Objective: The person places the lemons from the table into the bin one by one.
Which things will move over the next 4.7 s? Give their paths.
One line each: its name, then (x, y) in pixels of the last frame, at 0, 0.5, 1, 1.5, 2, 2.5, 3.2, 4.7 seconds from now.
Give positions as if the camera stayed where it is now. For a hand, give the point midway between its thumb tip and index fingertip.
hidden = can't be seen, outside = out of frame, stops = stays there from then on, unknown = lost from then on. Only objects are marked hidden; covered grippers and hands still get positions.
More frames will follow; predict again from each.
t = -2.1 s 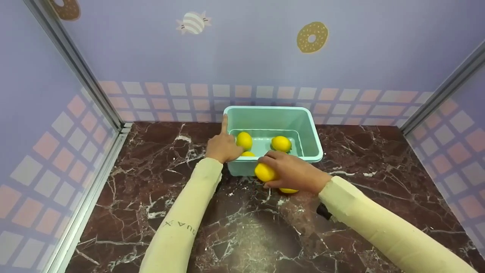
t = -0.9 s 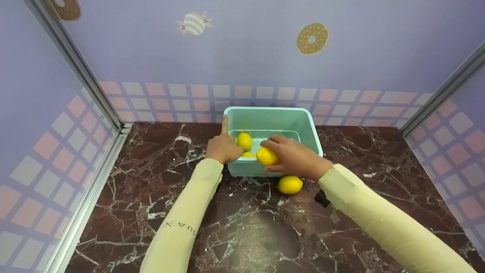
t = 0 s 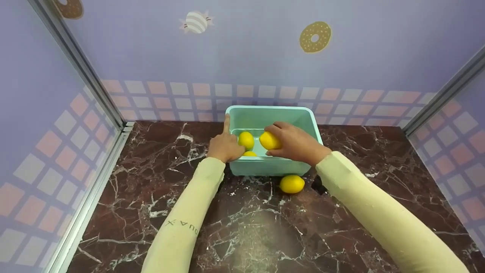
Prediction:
yellow lemon: (271, 140) (270, 135) (272, 129) (273, 125) (272, 126) (271, 145) stops
right hand: (263, 141) (262, 136) (265, 129) (268, 125) (267, 126) (268, 124) (265, 130) (272, 142)

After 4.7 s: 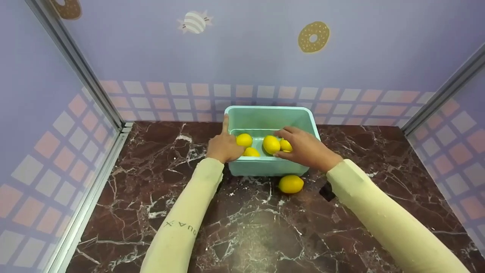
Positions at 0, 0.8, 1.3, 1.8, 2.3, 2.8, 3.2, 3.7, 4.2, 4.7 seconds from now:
right hand: (271, 142) (274, 151) (278, 158) (281, 162) (284, 172) (284, 177) (285, 181) (285, 182) stops

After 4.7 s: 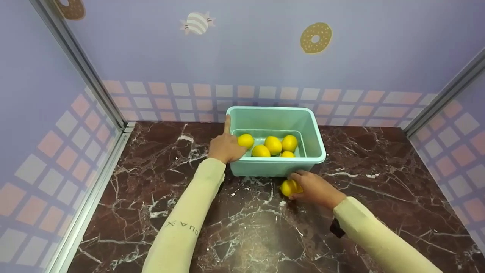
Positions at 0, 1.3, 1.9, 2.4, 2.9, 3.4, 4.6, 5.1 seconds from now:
yellow lemon: (291, 188) (290, 195) (289, 195) (287, 193) (285, 192) (284, 190) (285, 175) (286, 165)
right hand: (287, 186) (283, 195) (283, 193) (281, 192) (279, 193) (279, 190) (279, 175) (279, 164)

